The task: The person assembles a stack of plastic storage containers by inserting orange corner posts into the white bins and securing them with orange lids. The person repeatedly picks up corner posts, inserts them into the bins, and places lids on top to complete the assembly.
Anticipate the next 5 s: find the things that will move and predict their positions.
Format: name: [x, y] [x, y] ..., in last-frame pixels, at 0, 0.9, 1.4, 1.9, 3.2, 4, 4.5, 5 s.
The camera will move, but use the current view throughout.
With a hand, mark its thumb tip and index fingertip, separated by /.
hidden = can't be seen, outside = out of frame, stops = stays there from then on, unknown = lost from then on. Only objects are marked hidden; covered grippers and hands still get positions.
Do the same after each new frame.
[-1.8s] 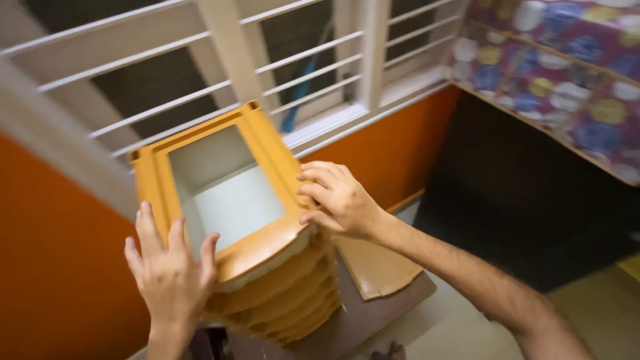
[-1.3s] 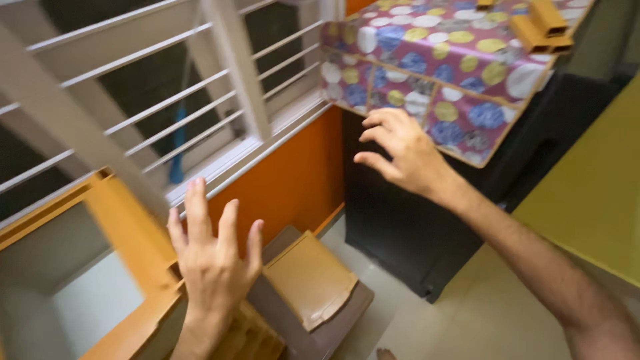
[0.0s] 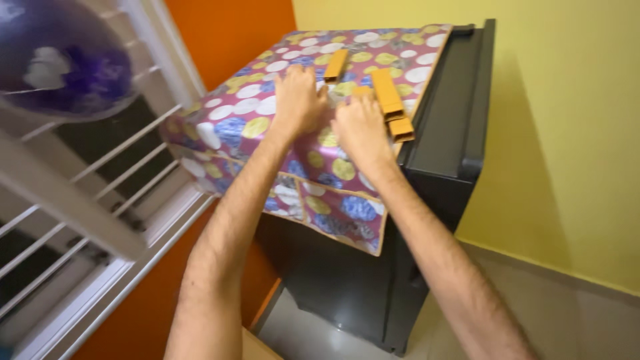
orange corner post: [336, 65] [317, 79] [206, 140] [18, 301] outside outside outside outside
orange corner post: [363, 94] [364, 96] [316, 117] [290, 149] hidden hidden hidden hidden
left hand: [324, 90]/[310, 82] [301, 94]/[295, 80] [203, 181]/[177, 154] [50, 343]/[18, 327] outside outside outside outside
right hand: [336, 122]/[346, 113] [339, 121]/[357, 101] [329, 129]/[339, 107] [229, 190]/[230, 160] outside outside outside outside

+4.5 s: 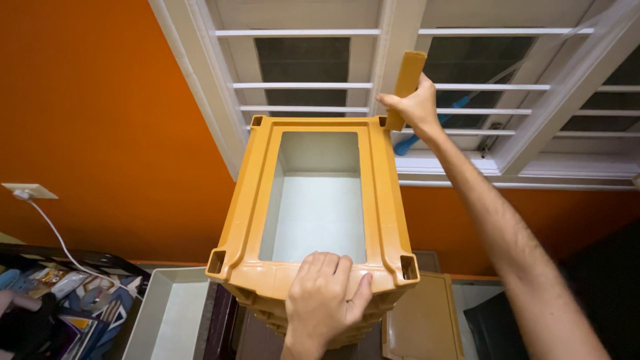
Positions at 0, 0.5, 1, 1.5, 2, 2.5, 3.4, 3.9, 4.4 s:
orange corner post: [405, 90] [403, 89] [396, 88] [392, 92] [391, 91] [392, 84] [393, 91] [404, 56] [363, 92]
right hand: [379, 98]/[393, 84] [388, 91]/[390, 93] [381, 96]/[390, 89] [379, 100]/[385, 91] [376, 106]/[382, 99] [375, 79]/[387, 77] [372, 124]/[389, 113] [383, 83]/[387, 81] [372, 114]/[380, 110]

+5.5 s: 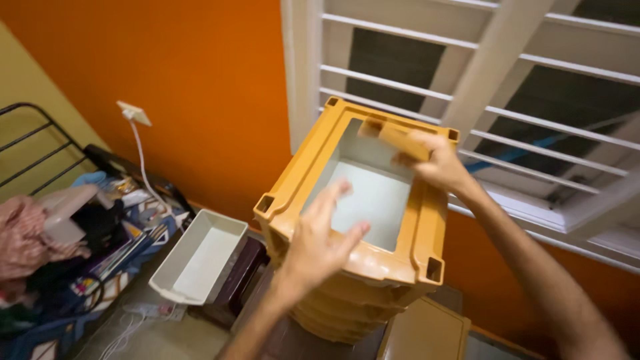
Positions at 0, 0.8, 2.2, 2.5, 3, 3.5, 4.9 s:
orange corner post: [398, 139] [311, 68] [328, 67] [328, 67] [323, 66] stops
left hand: [369, 224]/[350, 184] [308, 152]/[299, 126] [323, 220]/[316, 218] [323, 224]/[316, 221] [315, 216]/[308, 216] [425, 238]/[422, 218] outside
right hand: [404, 161]/[402, 154] [308, 98]/[316, 74] [323, 90]/[334, 66] [322, 91]/[333, 66] [313, 105]/[335, 78] [433, 199]/[450, 173] outside

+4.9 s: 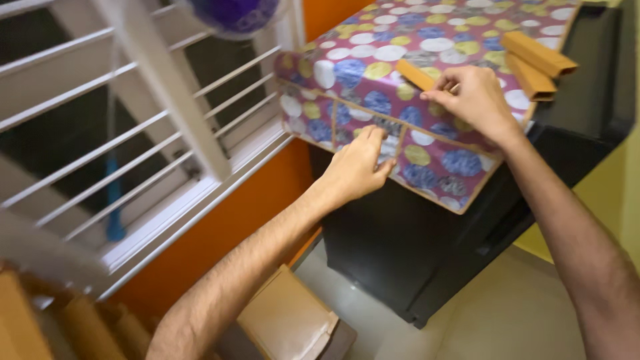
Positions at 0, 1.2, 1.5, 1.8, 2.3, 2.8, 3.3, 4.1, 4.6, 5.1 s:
orange corner post: [421, 79] outside outside outside outside outside outside [397, 92] [449, 51] [452, 62]
orange corner post: [539, 54] [539, 54] [539, 54] [539, 54] [539, 54] [539, 54] [539, 54] [539, 54] [539, 54] [520, 37]
left hand: [393, 162]/[384, 133] outside/[31, 338] outside/[30, 341] outside/[21, 344] outside/[17, 349] outside/[5, 354] [15, 280]/outside [408, 122]/[413, 72] [453, 83]/[464, 35] [467, 92]/[459, 44]
right hand: [425, 98]/[435, 92] outside outside outside outside outside outside [419, 76]/[432, 81] [462, 59]/[477, 58] [512, 52]/[538, 46]

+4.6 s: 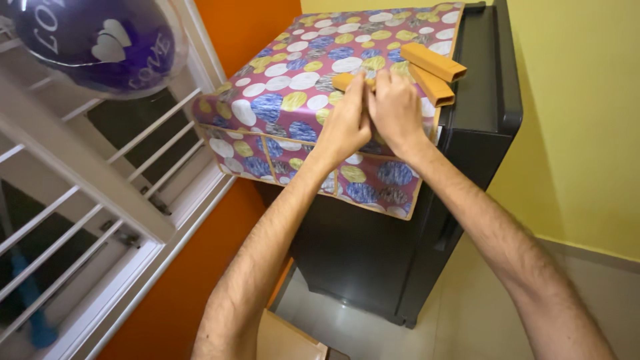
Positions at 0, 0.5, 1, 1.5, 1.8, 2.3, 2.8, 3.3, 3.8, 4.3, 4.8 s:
orange corner post: [433, 62] [416, 57] [291, 61] outside outside outside outside outside outside outside outside
left hand: [363, 111]/[360, 68] [377, 118]/[358, 76] [324, 112]/[291, 79] [46, 275]/[28, 253] outside outside outside outside outside outside outside
right hand: [365, 88]/[378, 86] [415, 71]/[435, 62] [311, 68]/[318, 70] [19, 231]/[26, 225] outside outside outside outside outside outside outside

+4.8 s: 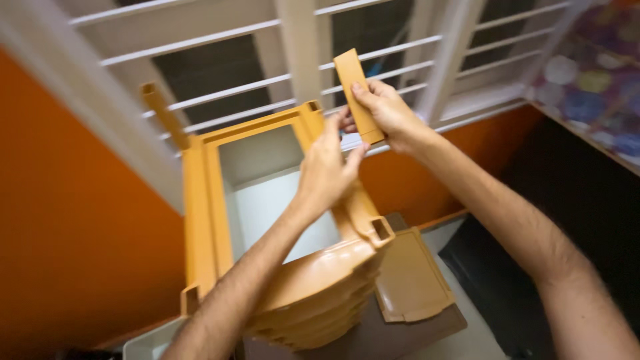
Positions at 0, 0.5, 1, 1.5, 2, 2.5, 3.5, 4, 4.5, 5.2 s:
orange corner post: [358, 97] [589, 84] outside outside hidden hidden hidden hidden hidden hidden
orange corner post: outside outside outside outside outside outside [310, 78] [297, 74] [295, 79] [290, 82]
left hand: [366, 147]/[348, 114] [591, 144]/[599, 74] outside outside outside [558, 70]/[554, 53] [337, 173]/[324, 159] stops
right hand: [355, 82]/[352, 92] [594, 69]/[578, 73] outside outside outside [562, 32]/[565, 9] [309, 88]/[311, 73] [304, 88]/[305, 70] [305, 97]/[302, 77] [303, 74]/[307, 42]

